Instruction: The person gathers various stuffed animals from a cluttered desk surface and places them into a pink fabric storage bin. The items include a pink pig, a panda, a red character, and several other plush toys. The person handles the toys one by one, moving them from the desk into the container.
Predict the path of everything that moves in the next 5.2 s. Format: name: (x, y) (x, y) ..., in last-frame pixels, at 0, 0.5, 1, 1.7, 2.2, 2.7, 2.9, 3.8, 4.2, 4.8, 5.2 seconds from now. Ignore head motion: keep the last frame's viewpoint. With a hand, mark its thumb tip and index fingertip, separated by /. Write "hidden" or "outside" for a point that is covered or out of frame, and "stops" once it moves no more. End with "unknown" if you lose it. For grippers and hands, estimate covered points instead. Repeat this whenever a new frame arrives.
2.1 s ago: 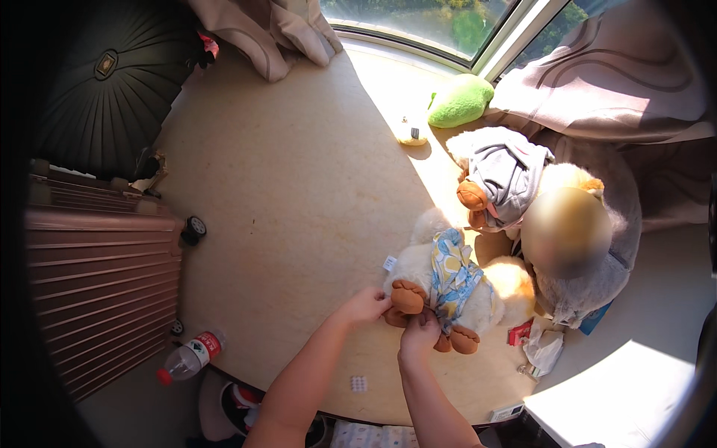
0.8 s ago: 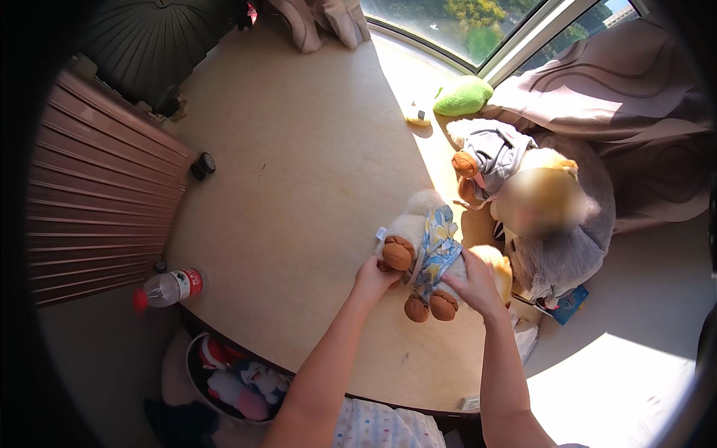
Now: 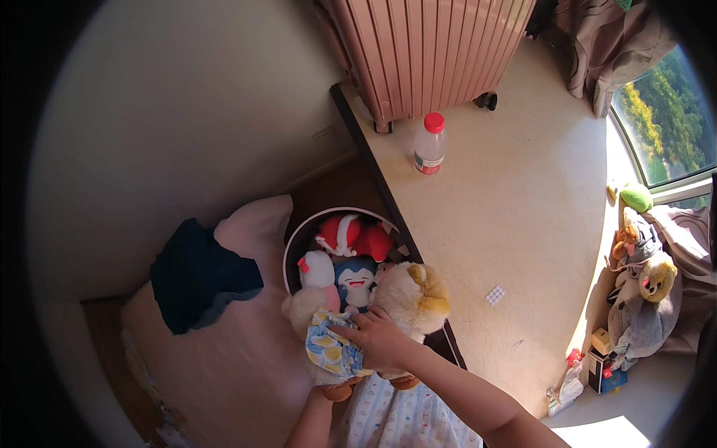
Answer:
plush dog in blue and yellow shirt: (356, 328) (351, 271) (374, 283) stops
plush dog in grey hoodie: (642, 252) (642, 252) (642, 252) (639, 248) (601, 268) (397, 343) (359, 311) (333, 246) (337, 248) (331, 251) (331, 251)
small yellow plush toy: (612, 192) (612, 192) (612, 192) (612, 192) (612, 192) (612, 192) (612, 192) (612, 192) (612, 192) (611, 195) (576, 219)
left hand: (343, 351)/(349, 330) (316, 297)/(322, 292) (320, 306)/(318, 301) (291, 302)/(292, 306) (389, 324)/(384, 304) (351, 340)/(362, 336) (317, 315)/(325, 312) (332, 260)/(325, 239) (320, 275)/(313, 260) (388, 332)/(390, 322) (408, 333)/(411, 327)
right hand: (361, 356)/(336, 326) (371, 297)/(364, 277) (538, 312)/(543, 303) (658, 265)/(657, 282) (625, 325)/(636, 308) (464, 381)/(479, 335) (422, 337)/(430, 296) (356, 245)/(375, 220) (569, 237)/(572, 221) (608, 199)/(609, 190) (637, 207)/(637, 194)

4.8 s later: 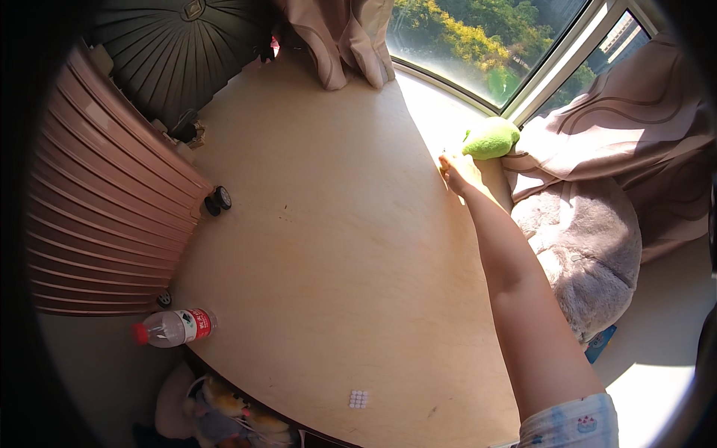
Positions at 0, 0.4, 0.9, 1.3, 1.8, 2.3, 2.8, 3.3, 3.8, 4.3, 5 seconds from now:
small yellow plush toy: (448, 166) (406, 248) (333, 373) (287, 442) outside hidden hidden hidden hidden hidden hidden
green plush toy: (491, 138) (487, 134) (448, 171) outside outside (247, 445) (247, 446) outside outside stops
left hand: outside outside outside outside outside outside/(239, 446) (240, 446)/(232, 445) outside outside outside unknown
right hand: (450, 170)/(444, 160) (496, 146)/(485, 132) (483, 178)/(482, 163) (289, 446)/(287, 440) outside/(281, 441) (309, 437)/(304, 426) (350, 438)/(342, 433) (462, 414)/(455, 413) (284, 416)/(276, 402) (275, 412)/(283, 403) outside

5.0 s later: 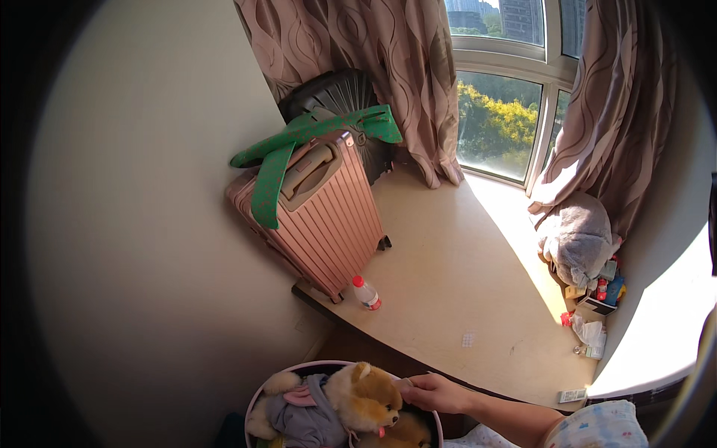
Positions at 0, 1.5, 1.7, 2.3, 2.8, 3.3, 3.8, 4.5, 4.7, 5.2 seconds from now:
pink fabric storage bin: (342, 412) (532, 260) (533, 263) (490, 192) (509, 212) (487, 178) (449, 146) (425, 154) stops
grey plush hamster backpack: (576, 237) (576, 237) (576, 237) (576, 237) (576, 237) (576, 237) (576, 237) (576, 237) (575, 250) (550, 249)
left hand: outside (468, 280)/(443, 245) (476, 284)/(460, 249) (447, 185)/(450, 150) (473, 248)/(448, 223) (432, 181)/(417, 154) (401, 159)/(385, 146) (357, 158)/(356, 151) (363, 199)/(365, 192) (455, 273)/(458, 275)
right hand: (404, 387)/(409, 402) (613, 280)/(614, 266) (610, 289)/(606, 277) (567, 200)/(559, 186) (581, 202)/(579, 204) (552, 167)/(543, 155) (496, 121)/(488, 113) (503, 157)/(503, 152) (561, 232)/(573, 218) (555, 238)/(566, 233)

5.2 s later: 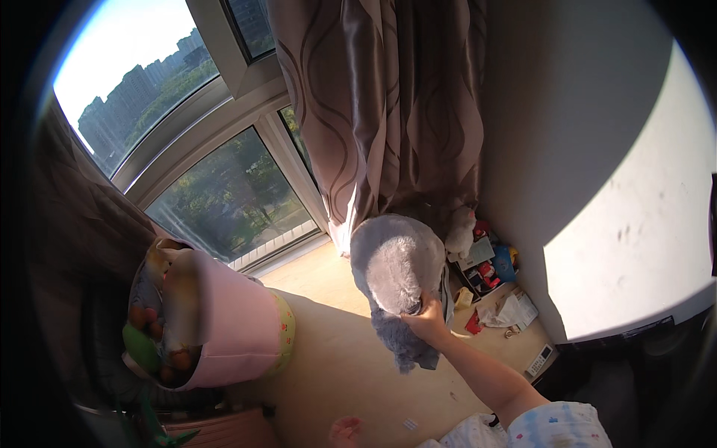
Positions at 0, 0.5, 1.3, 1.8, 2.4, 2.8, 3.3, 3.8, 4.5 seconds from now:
grey plush hamster backpack: (398, 274) (330, 394) (369, 398) (369, 406) (374, 387) (328, 384) (76, 272) (119, 298) (131, 293)
small white plush lamb: (460, 233) (460, 233) (460, 226) (381, 309) (153, 330) (160, 317) hidden hidden hidden
left hand: (342, 432)/(346, 423) (328, 414)/(333, 403) (343, 425)/(334, 422) (343, 427)/(333, 427) (369, 405)/(355, 405) (321, 408)/(313, 394) unknown
right hand: (399, 315)/(406, 292) (398, 445)/(392, 424) (450, 237)/(465, 233) (378, 322)/(375, 318) (178, 336)/(166, 334) (405, 375)/(401, 333) (103, 215)/(114, 181) (161, 311)/(149, 273) (221, 279)/(229, 265)

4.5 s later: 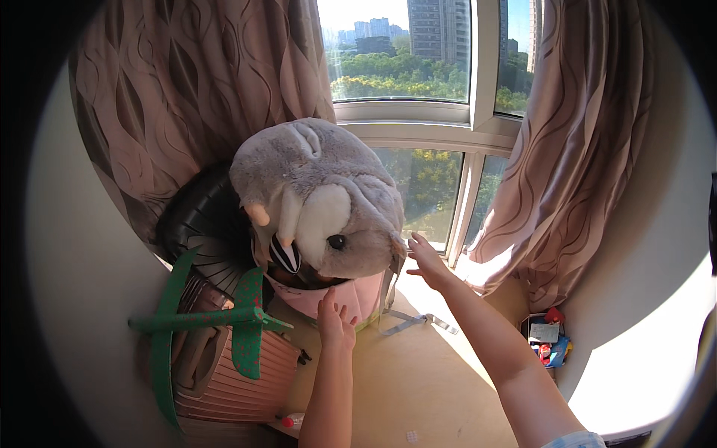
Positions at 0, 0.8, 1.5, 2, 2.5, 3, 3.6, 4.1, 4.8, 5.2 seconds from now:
pink fabric storage bin: (334, 293) (314, 268) (328, 286) (337, 294) (337, 277) stops
green foam toy airplane: (190, 321) (190, 321) (190, 321) (190, 321) (190, 321) (191, 325) outside outside hidden outside
white crumpled tissue: (539, 392) (539, 392) (539, 392) (539, 392) (539, 392) (539, 392) (539, 392) (539, 392) (539, 392) (530, 380)
left hand: (333, 290)/(323, 294) (311, 276)/(278, 268) (337, 297)/(300, 286) (342, 309)/(308, 296) (249, 371)/(247, 354) (202, 333)/(211, 322) outside outside (527, 404)/(527, 389) (514, 390)/(515, 387)
right hand: (407, 240)/(408, 235) (343, 231)/(352, 215) (374, 233)/(378, 237) (398, 235)/(399, 235) (453, 359)/(444, 356) outside outside unknown

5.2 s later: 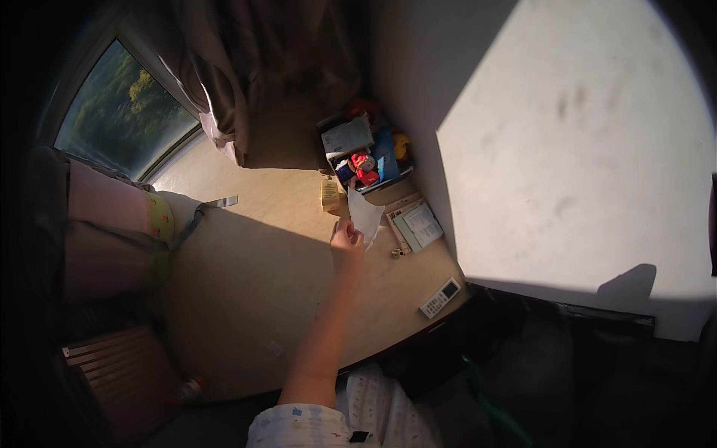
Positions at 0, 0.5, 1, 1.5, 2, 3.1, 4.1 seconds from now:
green foam toy airplane: (493, 409) (504, 393) (505, 387) (526, 387) (549, 387) (493, 403) (585, 413)
white crumpled tissue: (364, 215) (252, 371) (295, 370) (333, 374) (395, 411) hidden hidden
plastic bottle with red cap: (188, 390) (188, 390) (188, 390) (188, 390) (188, 390) (192, 388) (496, 344)
left hand: (352, 238)/(348, 234) (248, 370)/(244, 363) (290, 365)/(288, 360) (324, 350)/(330, 356) (376, 388)/(382, 386) (188, 389)/(179, 389) (487, 347)/(486, 331)
right hand: outside/(550, 442) (542, 437)/(554, 422) (548, 429)/(558, 415) (547, 436)/(561, 425) (559, 419)/(567, 410) (522, 440)/(536, 428) outside

